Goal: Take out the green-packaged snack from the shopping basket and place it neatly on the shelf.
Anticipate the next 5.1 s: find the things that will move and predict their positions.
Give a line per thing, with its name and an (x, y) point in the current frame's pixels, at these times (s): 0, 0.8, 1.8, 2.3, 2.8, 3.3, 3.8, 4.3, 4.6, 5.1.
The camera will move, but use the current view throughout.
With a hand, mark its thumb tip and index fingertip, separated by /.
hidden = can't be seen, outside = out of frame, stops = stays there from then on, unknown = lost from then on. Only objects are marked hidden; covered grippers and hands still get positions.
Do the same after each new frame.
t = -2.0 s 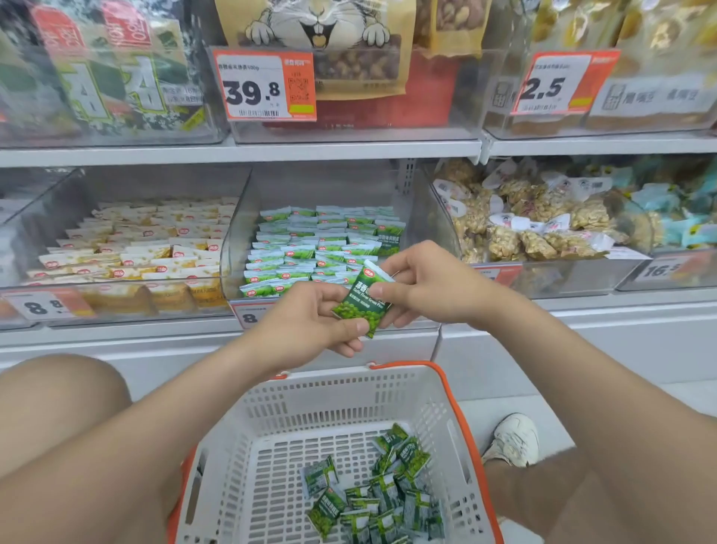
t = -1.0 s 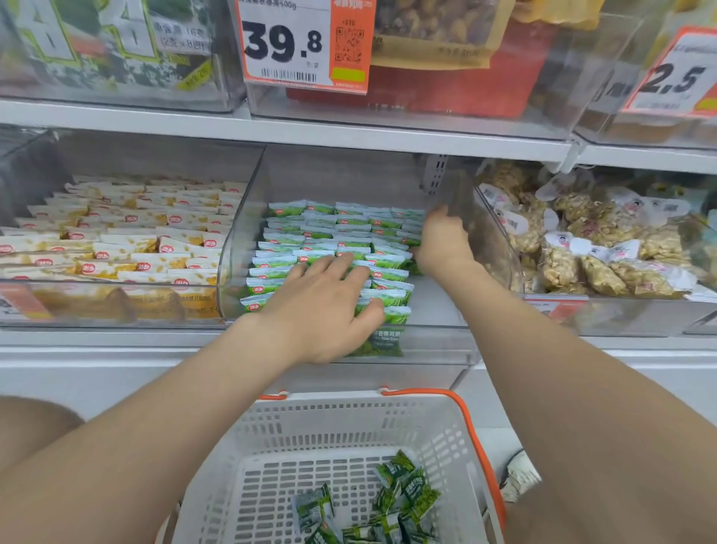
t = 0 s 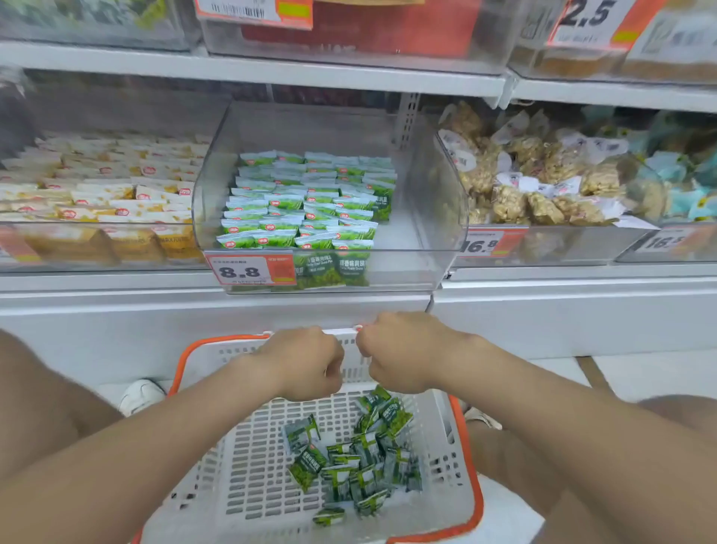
green pea snack packet: (307, 467) (309, 487) (367, 331) (391, 192) (381, 206) stops
green pea snack packet: (301, 433) (301, 433) (301, 433) (301, 433) (301, 433) (301, 433) (301, 433) (301, 433) (314, 433) (322, 420)
left hand: (337, 373)/(322, 377) (304, 470)/(308, 452) (363, 337)/(358, 301) (338, 227)/(322, 220) (336, 236)/(329, 208) (338, 232)/(329, 213) (350, 330)/(324, 333) (294, 433)/(301, 427) (291, 459)/(303, 420) (314, 427)/(302, 429)
right hand: (382, 358)/(380, 357) (373, 401)/(371, 408) (353, 320)/(375, 321) (383, 188)/(399, 179) (379, 202)/(382, 188) (380, 206)/(399, 174) (368, 275)/(362, 284) (367, 381)/(364, 389) (376, 391)/(371, 397) (370, 378)/(365, 385)

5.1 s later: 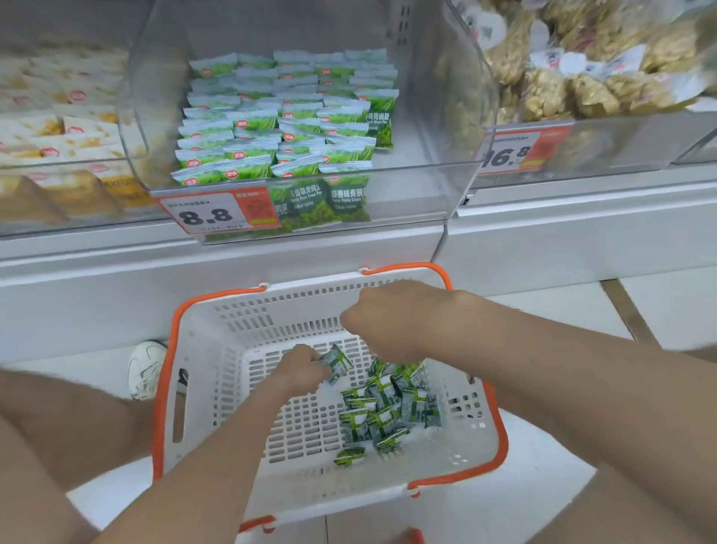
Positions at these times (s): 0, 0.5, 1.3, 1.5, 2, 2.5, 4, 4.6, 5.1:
green pea snack packet: (334, 363) (363, 264) (364, 101) (409, 73) (383, 119) hidden (383, 125) (383, 125) hidden
green pea snack packet: (350, 455) (350, 455) hidden hidden hidden hidden hidden (358, 199) (404, 64)
left hand: (326, 371)/(313, 375) (347, 237)/(353, 262) (355, 138)/(325, 115) (337, 143)/(319, 116) (333, 153)/(313, 121) (334, 148)/(312, 120) (369, 375)/(368, 362) (368, 238)/(369, 233) (321, 145)/(313, 158)
right hand: (379, 322)/(375, 331) (381, 284)/(386, 254) (355, 110)/(368, 106) (414, 80)/(424, 57) (396, 112)/(405, 86) (391, 79)/(382, 68) (402, 342)/(379, 342) (356, 183)/(363, 163) (401, 47)/(407, 40)

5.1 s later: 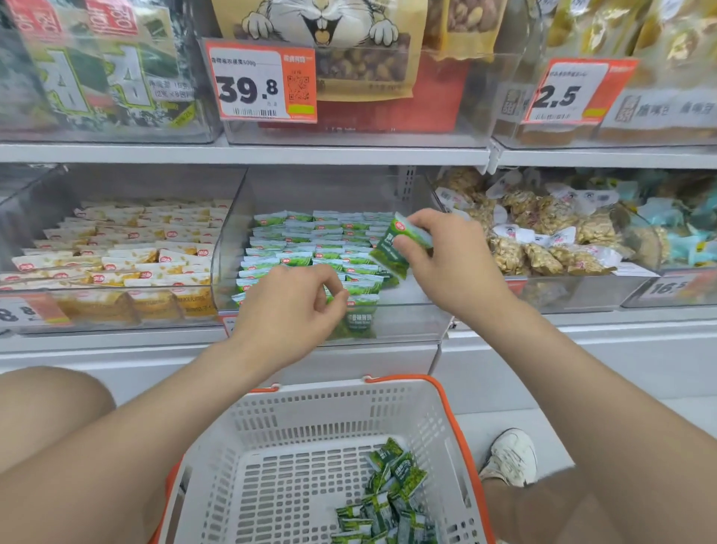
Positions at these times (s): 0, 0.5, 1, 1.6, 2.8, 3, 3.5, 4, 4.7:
green pea snack packet: (400, 247) (385, 273) (388, 278) (388, 278) (388, 278) (388, 278) hidden hidden hidden
green pea snack packet: hidden hidden hidden hidden (368, 391) (374, 328) (380, 281) (393, 285) (390, 283)
left hand: (343, 292)/(336, 299) (353, 292)/(348, 280) (353, 291)/(346, 280) (351, 489)/(344, 496) (359, 384)/(380, 389) (361, 338)/(372, 345) (369, 315)/(361, 311) (346, 288)/(351, 281) (354, 306)/(349, 303)
right hand: (399, 238)/(403, 231) (391, 266)/(387, 252) (407, 260)/(403, 261) (416, 466)/(413, 480) (363, 409)/(371, 384) (368, 329)/(402, 338) (378, 279)/(382, 279) (398, 284)/(398, 264) (394, 259)/(388, 267)

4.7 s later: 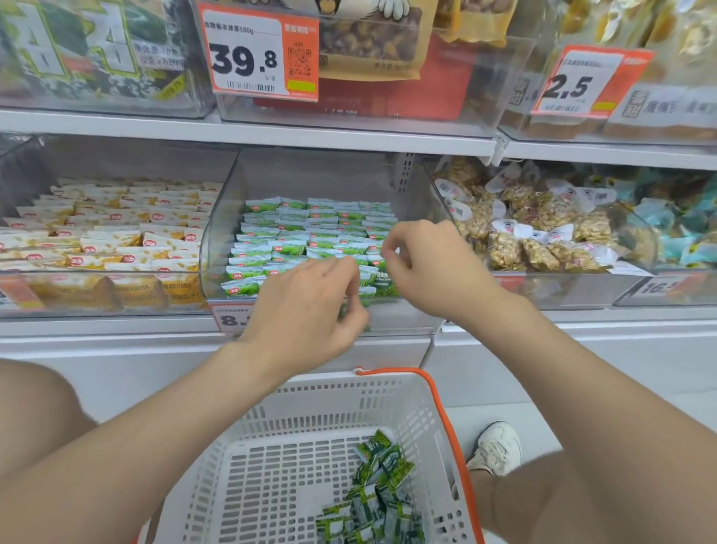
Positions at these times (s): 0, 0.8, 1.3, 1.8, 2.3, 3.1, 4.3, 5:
green pea snack packet: hidden hidden (344, 469) (368, 334) (380, 279) (385, 278) (395, 308) (395, 308)
green pea snack packet: hidden hidden hidden hidden hidden hidden outside (373, 406)
left hand: (352, 299)/(346, 296) (332, 537)/(342, 518) (344, 464)/(343, 476) (360, 310)/(381, 344) (370, 314)/(363, 306) (348, 305)/(346, 283) outside (358, 388)/(377, 377)
right hand: (394, 251)/(387, 260) (397, 456)/(391, 465) (398, 427)/(372, 431) (374, 333)/(372, 321) (381, 273)/(381, 270) (382, 284)/(406, 257) (419, 451)/(417, 463) (396, 432)/(361, 374)

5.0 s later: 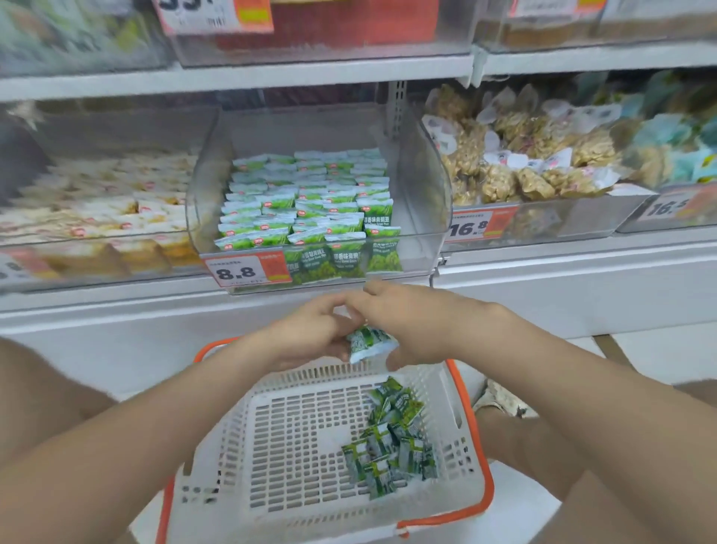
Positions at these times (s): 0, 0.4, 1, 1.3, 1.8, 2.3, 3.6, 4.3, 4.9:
green pea snack packet: (370, 342) (363, 245) (381, 225) (375, 237) (373, 229) (373, 230) (377, 231) (377, 231) hidden
green pea snack packet: hidden hidden hidden hidden hidden hidden (382, 435) (366, 284) (382, 183)
left hand: (353, 327)/(371, 315) (346, 264)/(347, 253) (318, 221)/(329, 221) (317, 221)/(330, 228) (320, 220)/(332, 232) (322, 218)/(329, 224) (370, 431)/(379, 428) (357, 268)/(373, 288) (340, 235)/(337, 225)
right hand: (388, 360)/(352, 311) (357, 244)/(364, 217) (390, 229)/(396, 211) (385, 242)/(392, 227) (376, 231)/(393, 201) (375, 228)/(389, 199) (410, 384)/(407, 390) (363, 276)/(362, 271) (389, 170)/(382, 164)

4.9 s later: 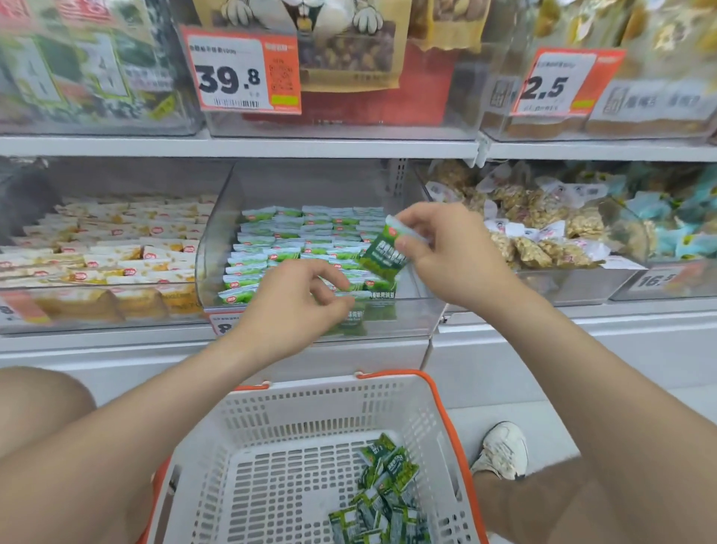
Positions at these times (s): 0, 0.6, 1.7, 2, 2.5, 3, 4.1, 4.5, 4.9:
green pea snack packet: (391, 250) (386, 304) (386, 304) (386, 304) (386, 304) hidden hidden hidden hidden
green pea snack packet: (345, 526) (345, 526) outside (346, 492) (365, 362) (378, 306) (373, 307) stops
left hand: (349, 299)/(346, 290) (348, 296)/(343, 298) (335, 536)/(339, 526) (335, 479)/(334, 477) (354, 342)/(375, 370) (369, 336)/(370, 332) (317, 323)/(313, 277) (296, 310)/(306, 253) (330, 301)/(322, 275)
right hand: (399, 240)/(392, 234) (389, 245)/(388, 255) (410, 455)/(402, 461) (402, 434)/(394, 441) (368, 366)/(361, 355) (377, 295)/(378, 293) (371, 313)/(381, 272) (360, 302)/(376, 275) (352, 254)/(373, 250)

